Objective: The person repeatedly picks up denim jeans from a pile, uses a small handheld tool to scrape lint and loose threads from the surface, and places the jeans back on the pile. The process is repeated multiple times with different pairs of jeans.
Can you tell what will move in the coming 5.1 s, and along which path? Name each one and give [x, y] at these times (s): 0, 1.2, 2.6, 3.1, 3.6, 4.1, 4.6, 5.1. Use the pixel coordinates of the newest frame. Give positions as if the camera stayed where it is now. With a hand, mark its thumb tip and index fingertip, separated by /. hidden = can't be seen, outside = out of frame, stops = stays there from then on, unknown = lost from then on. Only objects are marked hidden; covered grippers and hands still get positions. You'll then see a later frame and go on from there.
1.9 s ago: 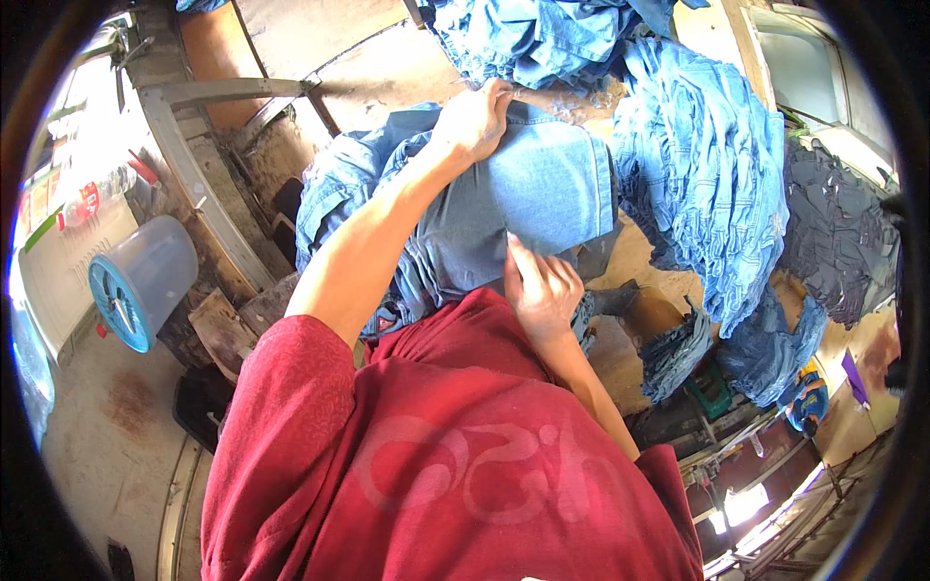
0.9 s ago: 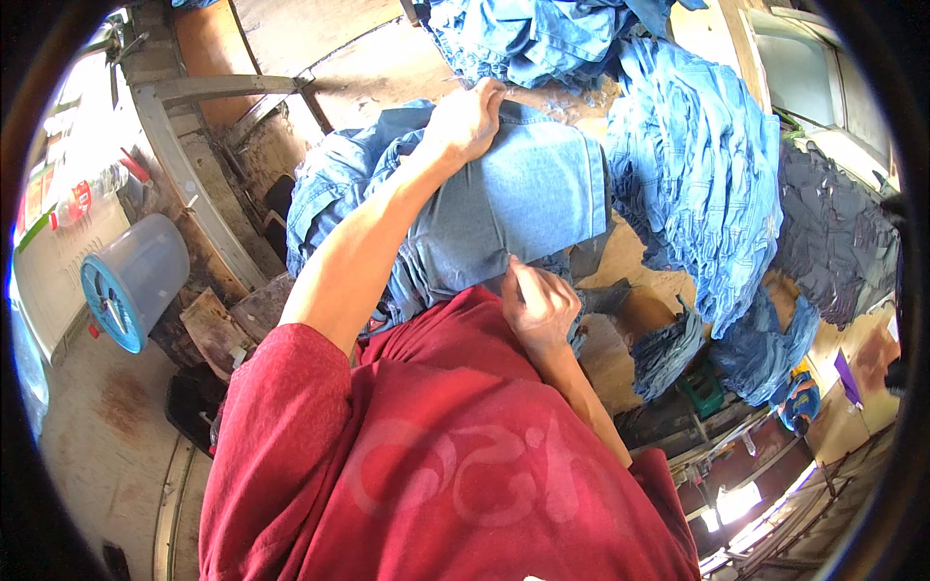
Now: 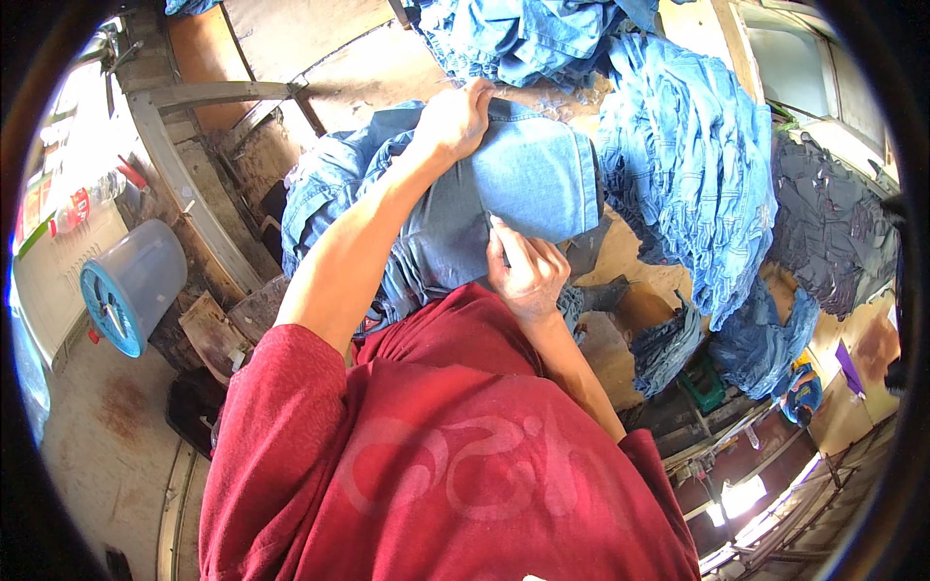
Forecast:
small handheld scraping tool: [494, 221] [502, 228] [504, 229] [508, 236] [488, 206] [497, 243] [528, 214] [542, 212]
right hand: [501, 235]/[499, 224] [507, 244]/[508, 235] [511, 246]/[510, 235] [511, 247]/[510, 237] [493, 222]/[489, 212] [503, 260]/[499, 249] [509, 229]/[529, 211] [540, 207]/[548, 205]

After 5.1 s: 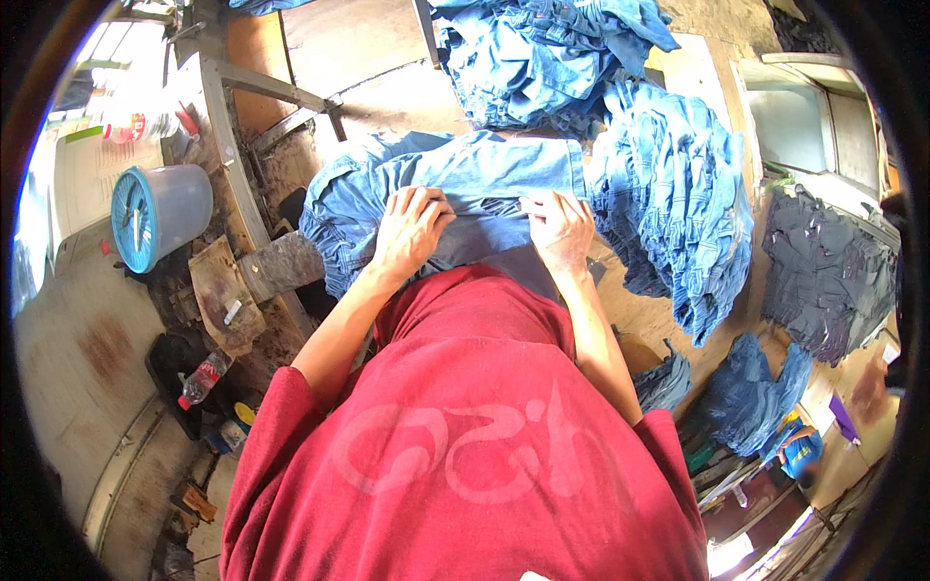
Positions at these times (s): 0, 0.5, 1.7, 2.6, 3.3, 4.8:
small handheld scraping tool: [529, 208] hidden [509, 227] [520, 229] [522, 229] [534, 234]
left hand: [448, 219]/[448, 209] [503, 255]/[486, 224] [489, 242]/[485, 244] [495, 243]/[488, 250] [486, 246]/[483, 250] [499, 246]/[492, 252]
right hand: [528, 203]/[534, 201] [527, 209]/[538, 217] [501, 225]/[510, 245] [507, 225]/[516, 236] [509, 225]/[517, 238] [524, 230]/[531, 236]

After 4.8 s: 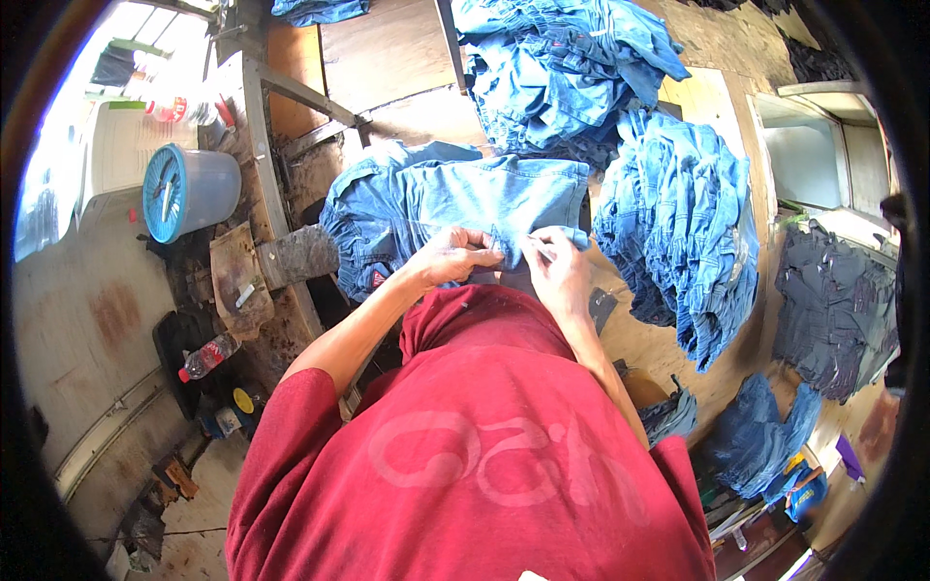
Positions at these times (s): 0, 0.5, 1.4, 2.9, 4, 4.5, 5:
small handheld scraping tool: [538, 244] [517, 263] hidden hidden [537, 208] [477, 228] hidden
left hand: [504, 253]/[497, 259] [500, 257]/[499, 264] [494, 253]/[491, 259] [503, 254]/[502, 260] [460, 229]/[496, 189] [456, 234]/[489, 193] [360, 170]/[334, 180]
right hand: [528, 239]/[535, 246] [512, 263]/[514, 259] [524, 254]/[527, 268] [525, 247]/[535, 257] [537, 206]/[548, 222] [479, 244]/[479, 231] [573, 219]/[597, 218]

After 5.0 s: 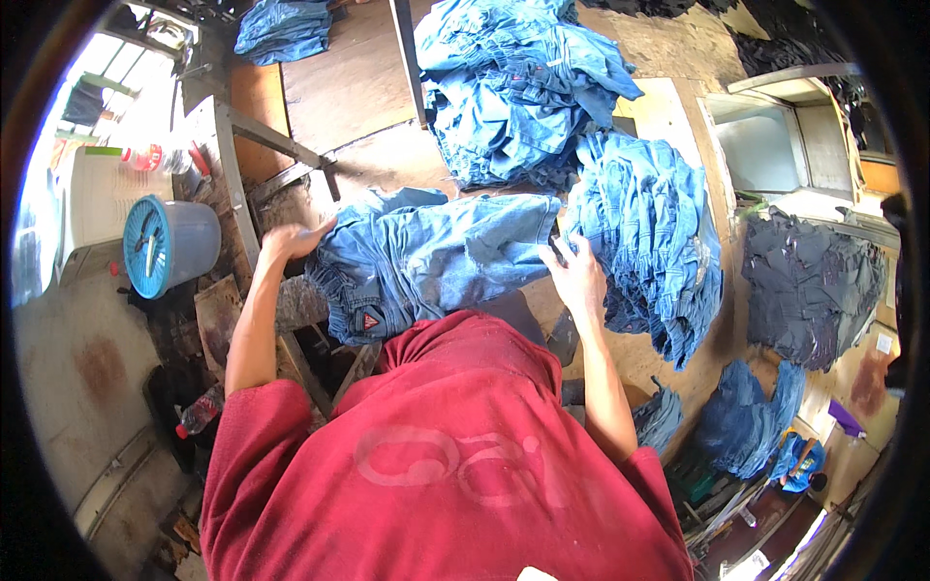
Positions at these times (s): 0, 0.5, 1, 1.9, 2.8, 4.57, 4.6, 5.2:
blue denim jeans: [424, 259] [431, 257] [438, 256] [667, 42] [541, 64] stops
blue denim jeans: [651, 232] [651, 232] [651, 232] [651, 232] [677, 249] [461, 254] [460, 255] [451, 259]
left hand: [339, 217]/[312, 227] [366, 294]/[373, 282] [388, 319]/[402, 315] outside [523, 206]/[514, 206] [350, 255]/[350, 248] [342, 253]/[341, 247] [348, 267]/[350, 278]
right hand: [545, 249]/[567, 245] [598, 213]/[604, 220] [565, 197]/[567, 199] unknown

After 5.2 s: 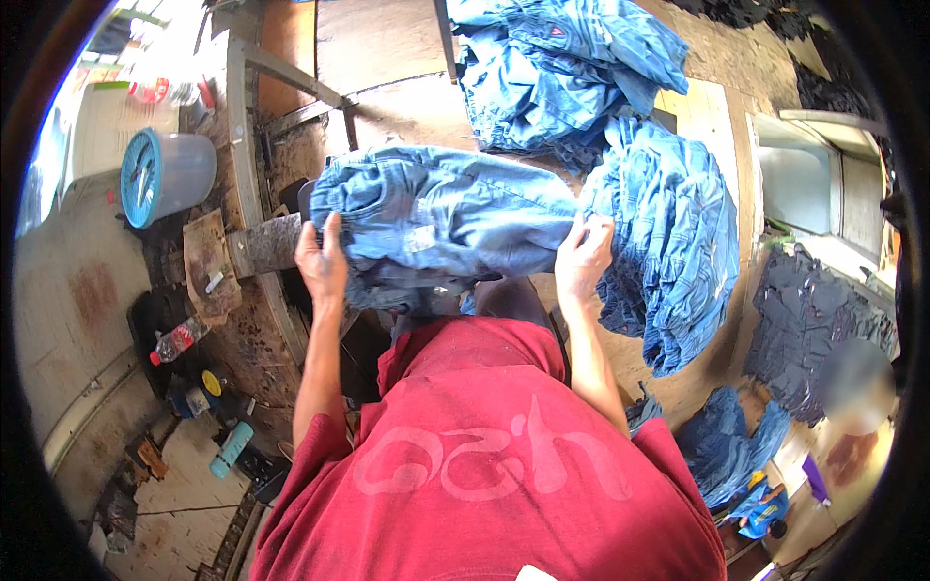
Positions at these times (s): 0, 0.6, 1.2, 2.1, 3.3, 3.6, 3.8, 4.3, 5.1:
blue denim jeans: [443, 221] [387, 222] [420, 204] [407, 195] [410, 195] [409, 193] [409, 191] [410, 197] [413, 199]
small handheld scraping tool: hidden hidden hidden [432, 185] [435, 186] [432, 216] [436, 198] [435, 220] [439, 202]
left hand: [332, 214]/[334, 225] [407, 180]/[385, 139] [444, 178]/[434, 170] [447, 172]/[457, 160] [454, 174]/[455, 161] stops
right hand: [576, 217]/[587, 223] [533, 226]/[568, 223] [562, 210]/[583, 218] [433, 201]/[432, 185] [436, 203]/[433, 185] [432, 235]/[432, 211] [438, 215]/[437, 198] [437, 233]/[437, 211] [440, 219]/[440, 204]

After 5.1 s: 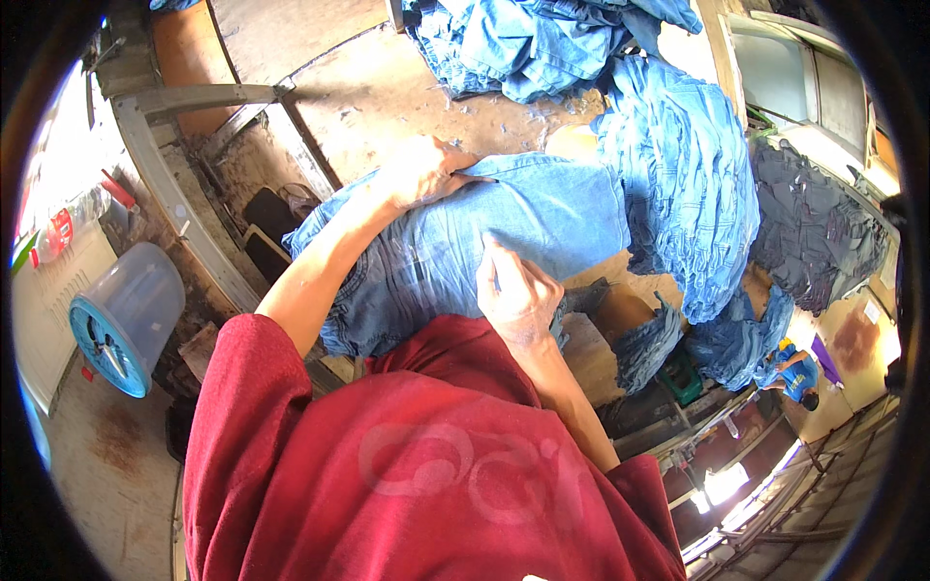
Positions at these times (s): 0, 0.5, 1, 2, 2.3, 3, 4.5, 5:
small handheld scraping tool: [487, 238] [492, 246] [492, 238] [549, 257] [508, 245] [489, 243] [535, 249] [534, 247]
left hand: [483, 183]/[477, 165] [485, 182]/[475, 166] [485, 184]/[473, 164] [494, 157]/[473, 121] [459, 277]/[454, 266] [455, 279]/[452, 274] [496, 277]/[482, 245] [480, 270]/[482, 277]
right hand: [493, 258]/[491, 243] [496, 263]/[493, 249] [498, 258]/[495, 243] [533, 253]/[551, 237] [502, 244]/[506, 239] [481, 256]/[486, 261] [517, 249]/[526, 249] [517, 250]/[525, 261]

